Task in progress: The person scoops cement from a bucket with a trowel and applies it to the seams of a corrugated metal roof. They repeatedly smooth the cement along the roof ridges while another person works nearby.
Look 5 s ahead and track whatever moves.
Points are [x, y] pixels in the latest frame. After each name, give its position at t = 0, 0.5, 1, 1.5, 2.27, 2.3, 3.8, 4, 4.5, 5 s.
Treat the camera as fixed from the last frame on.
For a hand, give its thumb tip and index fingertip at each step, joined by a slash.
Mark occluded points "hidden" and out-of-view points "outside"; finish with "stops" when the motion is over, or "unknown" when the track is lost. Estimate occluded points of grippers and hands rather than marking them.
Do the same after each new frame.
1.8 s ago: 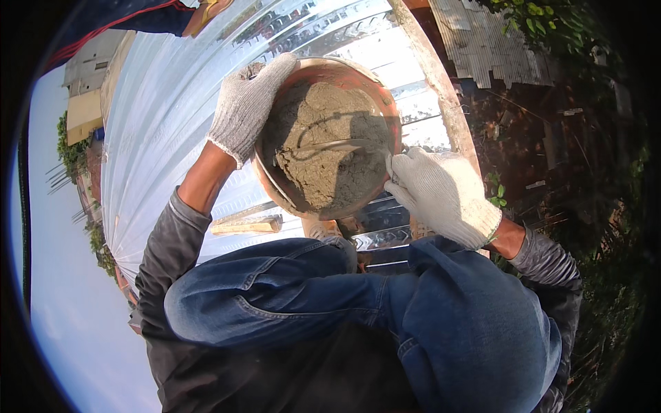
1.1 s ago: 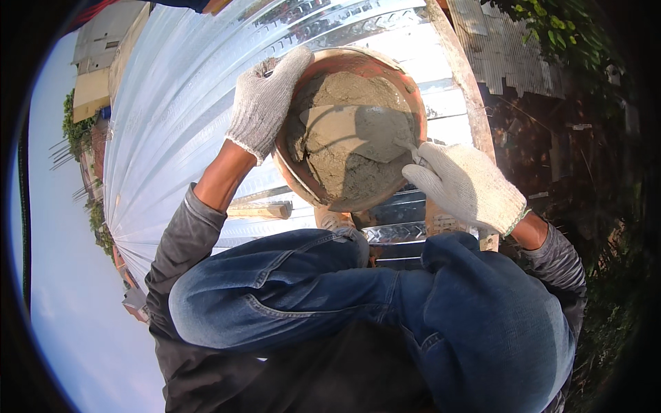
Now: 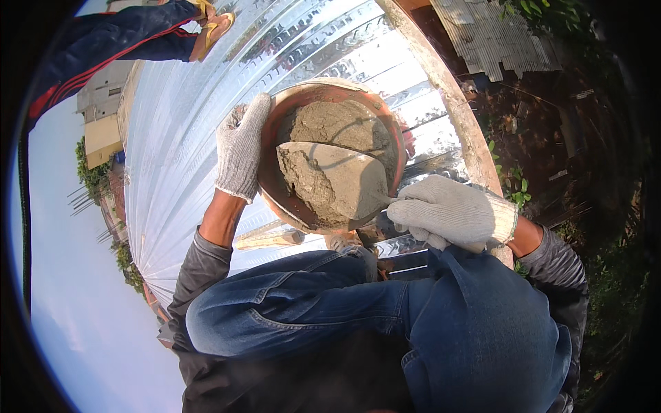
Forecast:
orange plastic cement bucket: [330, 156] [288, 168] [288, 169] [283, 166] [284, 173] [283, 174] [292, 172] [288, 170] [286, 165] [325, 153]
steel trowel with wooden handle: [353, 186] [419, 21] [378, 6] outside [385, 17] [387, 18] [385, 13] [390, 22] [398, 42] [398, 121]
left hand: [262, 100]/[267, 116] [229, 139]/[242, 141] [230, 137]/[244, 138] [229, 133]/[242, 136] [230, 137]/[243, 139] [229, 139]/[243, 141] [233, 137]/[244, 141] [231, 137]/[244, 140] [230, 136]/[243, 135] [256, 109]/[258, 124]
right hand: [391, 211]/[410, 230] [436, 55]/[440, 84] [369, 35]/[375, 34] [389, 35]/[393, 34] [381, 51]/[388, 45] [386, 52]/[393, 46] [385, 46]/[389, 44] [389, 60]/[395, 52] [393, 75]/[399, 67] [453, 181]/[453, 158]

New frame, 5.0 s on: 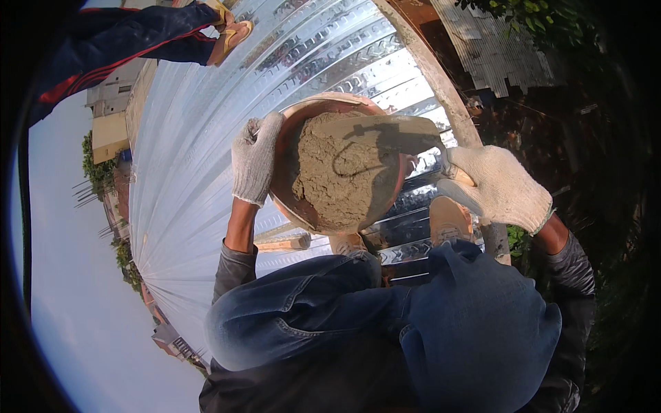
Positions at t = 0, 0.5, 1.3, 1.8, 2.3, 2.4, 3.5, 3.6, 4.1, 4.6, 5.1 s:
orange plastic cement bucket: [337, 163] [343, 164] [300, 169] [302, 168] [298, 168] stops
steel trowel with wooden handle: [405, 136] [368, 176] [414, 80] [406, 43] [413, 33] [406, 27] [409, 36] [410, 29] [395, 14] [396, 27] [398, 34]
left hand: [275, 119]/[276, 133] [293, 109]/[289, 123] [245, 140]/[255, 144] [252, 136]/[262, 140] [250, 133]/[259, 139] stops
right hand: [453, 192]/[454, 170] [400, 214]/[411, 206] [437, 126]/[436, 149] [401, 75]/[405, 68] [414, 70]/[417, 66] [409, 61]/[411, 58] [400, 55]/[404, 72] [394, 48]/[399, 63] [394, 49]/[401, 52] [394, 63]/[403, 57] [398, 69]/[404, 67]

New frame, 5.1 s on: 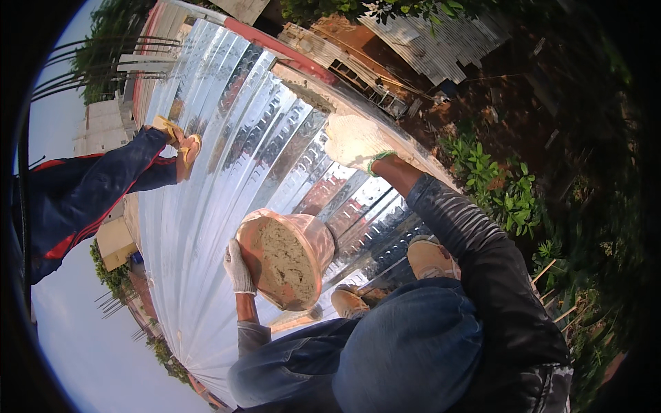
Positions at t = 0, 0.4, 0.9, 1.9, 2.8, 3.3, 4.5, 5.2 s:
orange plastic cement bucket: [285, 256] [289, 259] [286, 259] [287, 258] [284, 258] [283, 258] [312, 252] [313, 249]
steel trowel with wooden handle: [318, 104] [310, 82] [312, 94] [305, 90] [337, 128] [318, 126] [336, 266] [328, 286]
left hand: [231, 241]/[241, 240] [233, 243]/[244, 243] [232, 245]/[242, 243] [232, 243]/[243, 246] [231, 243]/[241, 243] [231, 245]/[240, 245] [254, 222]/[258, 230] [254, 214]/[256, 217]
right hand: [330, 141]/[337, 133] [325, 114]/[330, 116] [327, 132]/[330, 125] [306, 122]/[309, 118] [340, 168]/[346, 155] [328, 172]/[336, 161] [389, 283]/[395, 269] [373, 293]/[380, 298]

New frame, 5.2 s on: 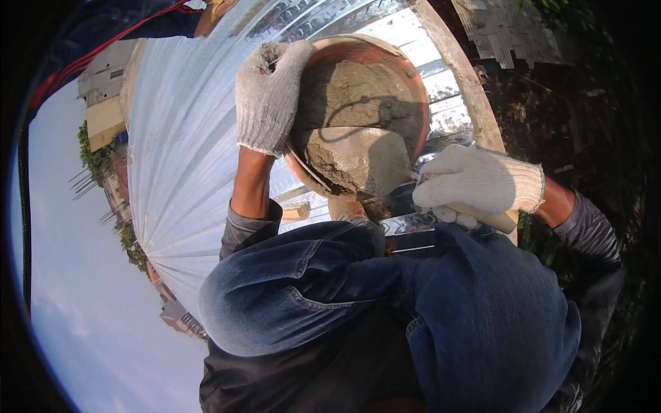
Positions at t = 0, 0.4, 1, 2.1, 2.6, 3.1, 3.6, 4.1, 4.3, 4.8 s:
orange plastic cement bucket: [356, 118] [356, 118] [303, 136] [289, 132] [297, 145] [301, 144] [302, 135] [300, 135] [305, 135] [320, 137]
steel trowel with wooden handle: [368, 162] [363, 137] [386, 85] outside outside outside outside outside outside outside
left hand: [304, 48]/[298, 60] [297, 53]/[294, 62] [240, 103]/[249, 107] [237, 103]/[246, 109] [237, 117]/[246, 122] [243, 113]/[251, 118] [244, 104]/[252, 111] [243, 107]/[251, 113] [246, 108]/[254, 113] [257, 109]/[262, 116]
right hand: [428, 187]/[422, 200] [400, 193]/[405, 176] [451, 134]/[443, 150] [407, 8]/[415, 15] outside outside [421, 8]/[423, 7] [420, 12]/[427, 11] outside outside

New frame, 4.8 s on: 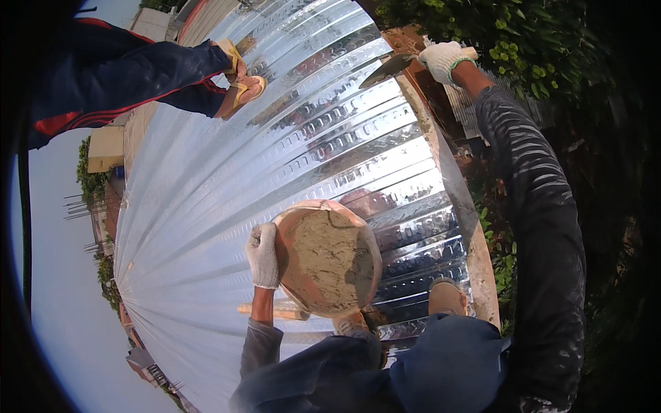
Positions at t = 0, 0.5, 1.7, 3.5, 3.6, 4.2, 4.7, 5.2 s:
orange plastic cement bucket: [326, 258] [322, 261] [305, 252] [301, 258] [301, 258] [302, 256] [309, 253] [307, 248]
steel trowel with wooden handle: [391, 68] [408, 77] [419, 122] [418, 101] [418, 104] [421, 88] [422, 118] [459, 239]
left hand: [269, 225]/[273, 232] [264, 227]/[268, 235] [254, 220]/[262, 225] [249, 225]/[258, 232] [250, 224]/[258, 231] [250, 224]/[256, 228] [254, 223]/[261, 229] [258, 219]/[265, 223]
right hand: [441, 69]/[432, 65] [435, 108]/[438, 105] [418, 165]/[421, 161] [424, 139]/[421, 135] [425, 141]/[422, 137] [426, 128]/[432, 129] [436, 171]/[442, 176] [456, 299]/[455, 293]

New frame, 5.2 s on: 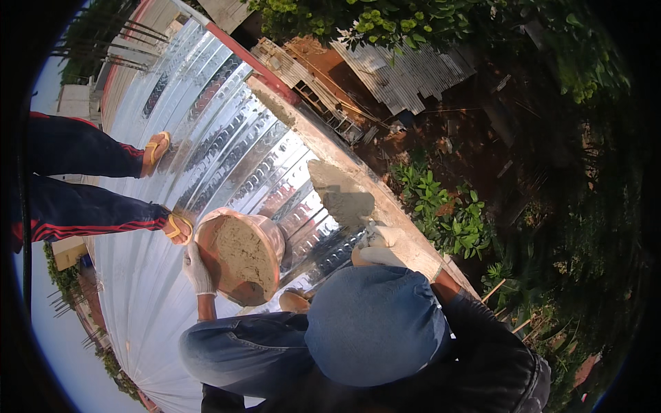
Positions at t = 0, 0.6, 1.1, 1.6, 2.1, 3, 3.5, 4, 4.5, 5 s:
orange plastic cement bucket: [239, 256] [248, 250] [250, 248] [240, 249] [225, 252] [221, 256] [213, 248] [200, 246] stops
steel trowel with wooden handle: [346, 200] [312, 174] [266, 221] [435, 199] [430, 217] [426, 223] [484, 249] [454, 273] [478, 288] [460, 282]
left hand: [191, 244]/[199, 246] [194, 242]/[201, 243] [196, 240]/[204, 242] [188, 240]/[197, 242] [180, 241]/[189, 240] [176, 244]/[185, 244] [170, 244]/[179, 240] [161, 241]/[173, 238] stops
right hand: [365, 254]/[366, 250] [333, 246]/[339, 237] [301, 250]/[304, 239] [413, 244]/[419, 246] [410, 260]/[415, 258] [413, 267]/[418, 264] [457, 281]/[460, 285] [445, 309]/[450, 311] [457, 314]/[459, 316] [444, 313]/[446, 310]

